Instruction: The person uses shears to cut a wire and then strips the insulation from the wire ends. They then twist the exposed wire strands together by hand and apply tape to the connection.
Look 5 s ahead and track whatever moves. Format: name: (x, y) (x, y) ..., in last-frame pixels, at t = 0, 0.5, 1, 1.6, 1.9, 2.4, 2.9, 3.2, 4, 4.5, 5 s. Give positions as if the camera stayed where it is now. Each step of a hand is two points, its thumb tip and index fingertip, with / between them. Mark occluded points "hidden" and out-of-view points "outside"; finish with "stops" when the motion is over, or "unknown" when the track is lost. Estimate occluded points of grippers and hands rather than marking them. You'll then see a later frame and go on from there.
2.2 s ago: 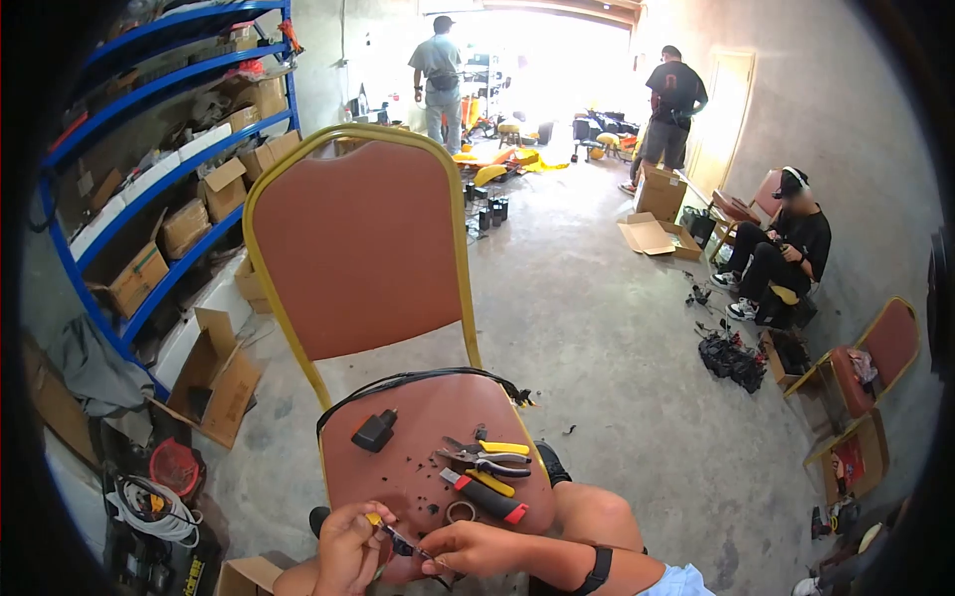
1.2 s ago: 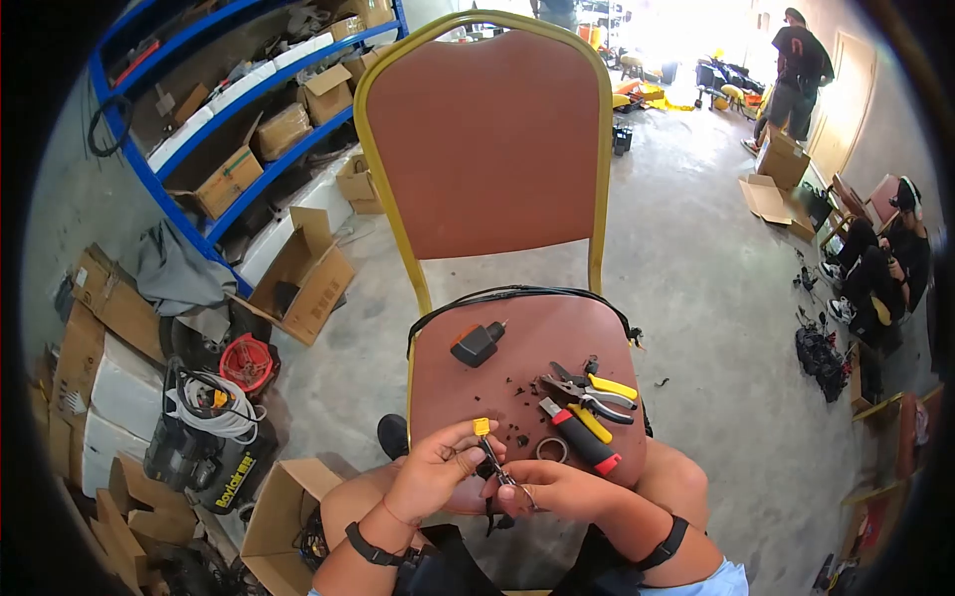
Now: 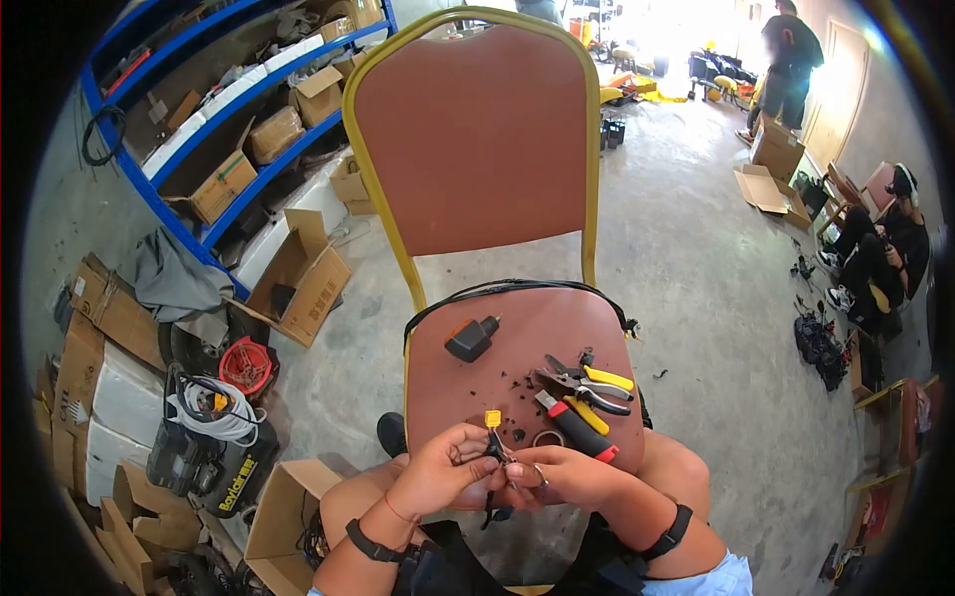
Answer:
black cable with yellow connector: (495, 454) (490, 450) (489, 450) (478, 417) (500, 436) (548, 433) (541, 435) (541, 439) (545, 430) stops
small metal scissors: (516, 465) (511, 462) (506, 460) (542, 432) (556, 390) (591, 374) (583, 367) (582, 377) (586, 379) stops
left hand: (489, 460)/(496, 440) (487, 461)/(495, 450) (480, 460)/(487, 446) (475, 419)/(476, 406) (495, 439)/(498, 422) (542, 439)/(549, 422) (537, 444)/(544, 422) (536, 446)/(539, 430) (546, 441)/(542, 412) (509, 403)/(509, 396) (503, 411)/(498, 375)
right hand: (508, 465)/(496, 483) (509, 466)/(508, 488) (509, 467)/(499, 484) (532, 459)/(524, 453) (534, 407)/(526, 392) (565, 391)/(564, 372) (568, 381)/(551, 378) (563, 386)/(554, 382) (559, 390)/(560, 370) (565, 387)/(569, 369) (567, 383)/(569, 365)

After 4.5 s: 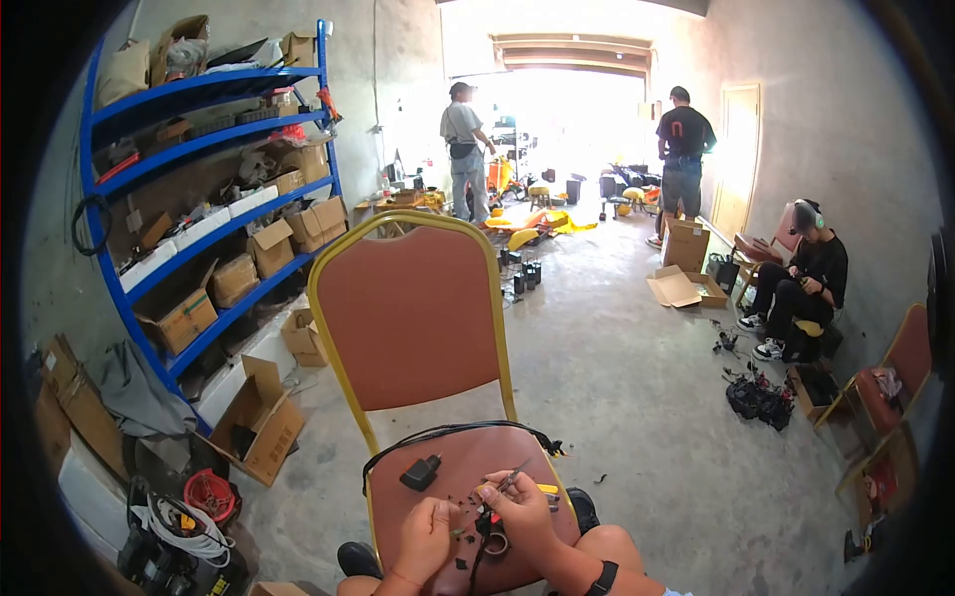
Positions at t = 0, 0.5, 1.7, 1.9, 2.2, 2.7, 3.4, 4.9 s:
small metal scissors: (507, 481) (509, 483) (508, 482) (506, 481) (507, 481) (504, 481) (510, 475) (536, 466)
left hand: (451, 506)/(451, 503) (448, 513)/(440, 489) (476, 520)/(469, 497) (481, 521)/(472, 495) (486, 522)/(479, 497) (495, 521)/(485, 497) (501, 534)/(483, 499) (506, 533)/(493, 525)
right hand: (487, 490)/(490, 479) (489, 488)/(491, 477) (491, 486)/(493, 477) (490, 485)/(492, 474) (489, 484)/(492, 475) (490, 484)/(489, 474) (492, 484)/(492, 477) (512, 473)/(518, 465)

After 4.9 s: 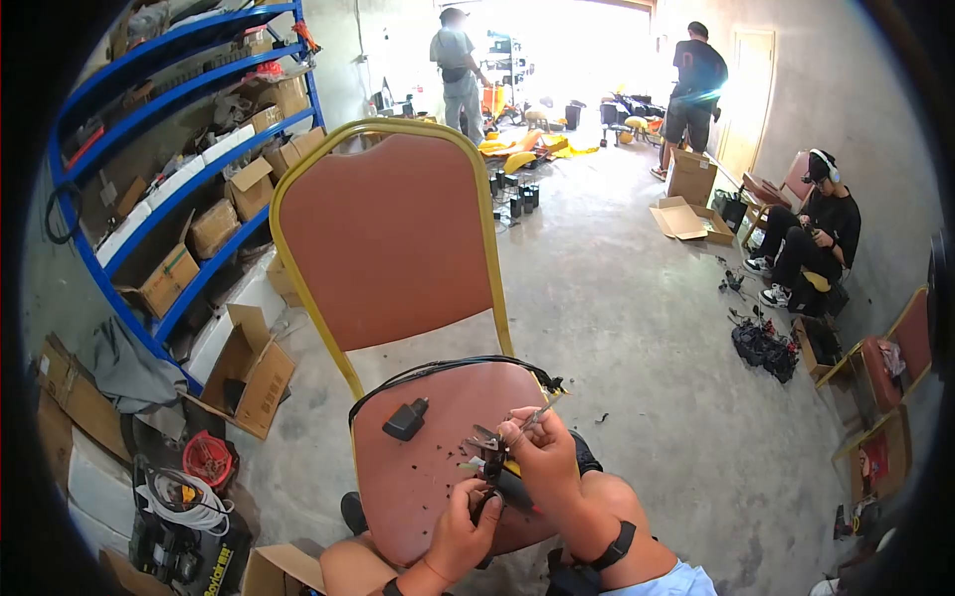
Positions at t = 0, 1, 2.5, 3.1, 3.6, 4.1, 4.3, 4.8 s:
black cable with yellow connector: (485, 489) (491, 494) (460, 493) (457, 498) (457, 511) (458, 509) (458, 508) (455, 499)
small metal scissors: (534, 419) (506, 438) (479, 454) (474, 453) (487, 449) (478, 448) (476, 446) (487, 444)
left hand: (499, 500)/(485, 488) (493, 504)/(497, 510) (457, 498)/(466, 497) (459, 506)/(464, 499) (441, 506)/(469, 515) (443, 502)/(474, 511) (445, 499)/(473, 507) (444, 497)/(466, 500)
right hand: (506, 428)/(514, 417) (493, 455)/(486, 442) (460, 471)/(459, 453) (464, 473)/(453, 459) (469, 472)/(463, 451) (466, 463)/(458, 449) (462, 464)/(456, 451) (473, 461)/(469, 451)

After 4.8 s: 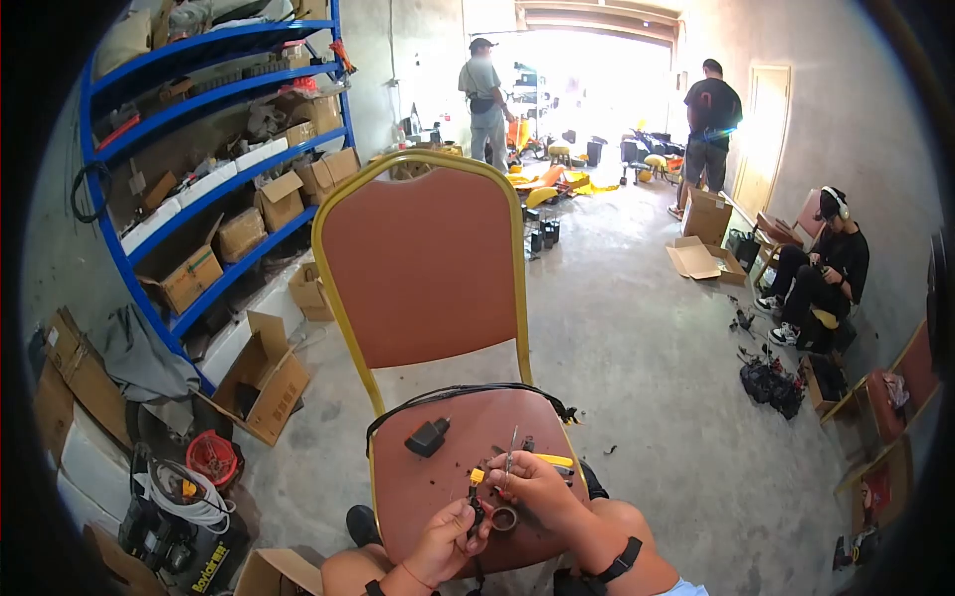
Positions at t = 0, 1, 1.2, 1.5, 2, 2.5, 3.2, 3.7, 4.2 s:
black cable with yellow connector: (476, 510) (473, 511) (476, 515) (426, 496) (368, 488) (375, 491) (367, 497) (374, 514) (452, 536)
small metal scissors: (509, 460) (492, 470) (492, 469) (534, 444) (578, 437) (583, 443) (580, 445) (590, 459) (586, 443)
left hand: (467, 507)/(487, 511) (464, 509)/(486, 514) (466, 511)/(488, 516) (421, 483)/(438, 483) (379, 482)/(371, 483) (382, 483)/(384, 476) (376, 489)/(384, 480) (384, 510)/(390, 499) (471, 530)/(463, 512)
right hand: (495, 476)/(491, 467) (482, 486)/(477, 481) (483, 488)/(478, 483) (519, 450)/(524, 439) (562, 439)/(575, 443) (566, 445)/(586, 445) (568, 444)/(574, 454) (573, 459)/(576, 465) (567, 454)/(592, 440)

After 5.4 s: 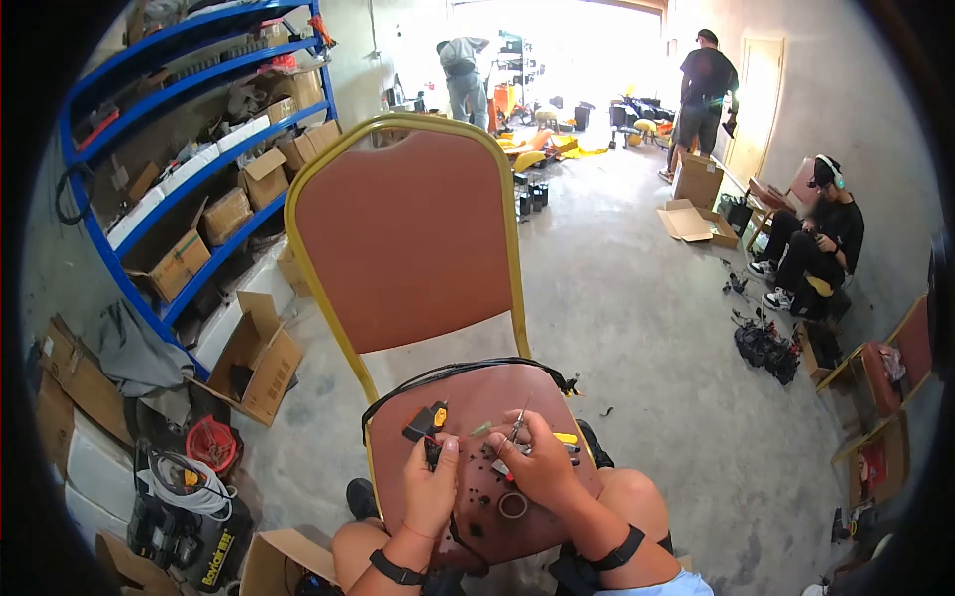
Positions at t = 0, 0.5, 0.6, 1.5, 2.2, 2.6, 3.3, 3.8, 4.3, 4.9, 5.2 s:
black cable with yellow connector: (433, 451) (432, 456) (439, 450) (458, 457) (453, 484) (476, 484) (475, 474) stops
small metal scissors: (516, 429) (505, 431) (509, 428) (506, 430) (505, 466) (518, 443) (514, 423) stops
left hand: (452, 441)/(455, 445) (454, 446)/(455, 446) (450, 445)/(457, 440) (475, 463)/(469, 448) (470, 492)/(460, 474) (491, 489)/(486, 473) (498, 481)/(485, 464) (500, 482)/(489, 465) (500, 481)/(488, 467) (497, 485)/(488, 469) (496, 488)/(486, 474)
right hand: (497, 441)/(510, 421) (487, 449)/(494, 430) (491, 446)/(496, 429) (490, 446)/(494, 426) (498, 477)/(501, 450) (498, 462)/(500, 432) (497, 435)/(494, 424) (499, 435)/(494, 432) stops

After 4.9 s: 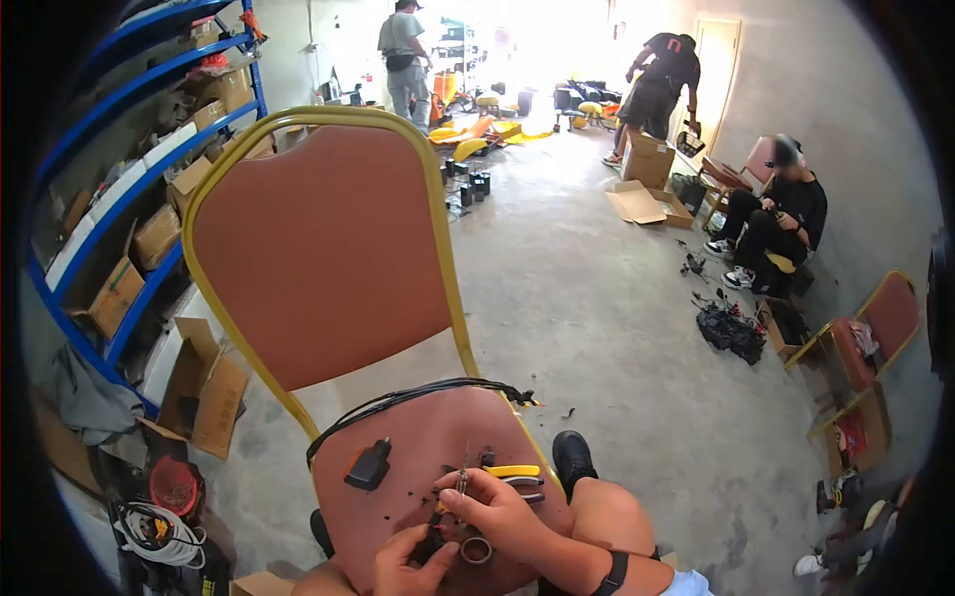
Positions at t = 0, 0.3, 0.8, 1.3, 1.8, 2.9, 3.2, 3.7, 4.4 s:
black cable with yellow connector: (428, 542) (432, 538) (432, 539) (432, 541) (432, 539) (426, 539) (416, 533) (362, 519) (380, 520)
small metal scissors: (461, 483) (461, 479) (459, 480) (460, 482) (460, 482) (460, 482) (459, 484) (441, 503) (422, 524)
left hand: (453, 547)/(441, 528) (453, 548)/(440, 530) (452, 545)/(440, 528) (455, 548)/(446, 531) (458, 547)/(447, 530) (448, 543)/(437, 524) (441, 536)/(425, 517) (380, 518)/(370, 514) (399, 518)/(387, 518)
right hand: (447, 494)/(439, 488) (447, 497)/(439, 492) (443, 491)/(437, 486) (445, 491)/(437, 486) (444, 491)/(437, 485) (444, 491)/(435, 490) (444, 493)/(434, 489) (428, 519)/(425, 510) (418, 548)/(414, 525)

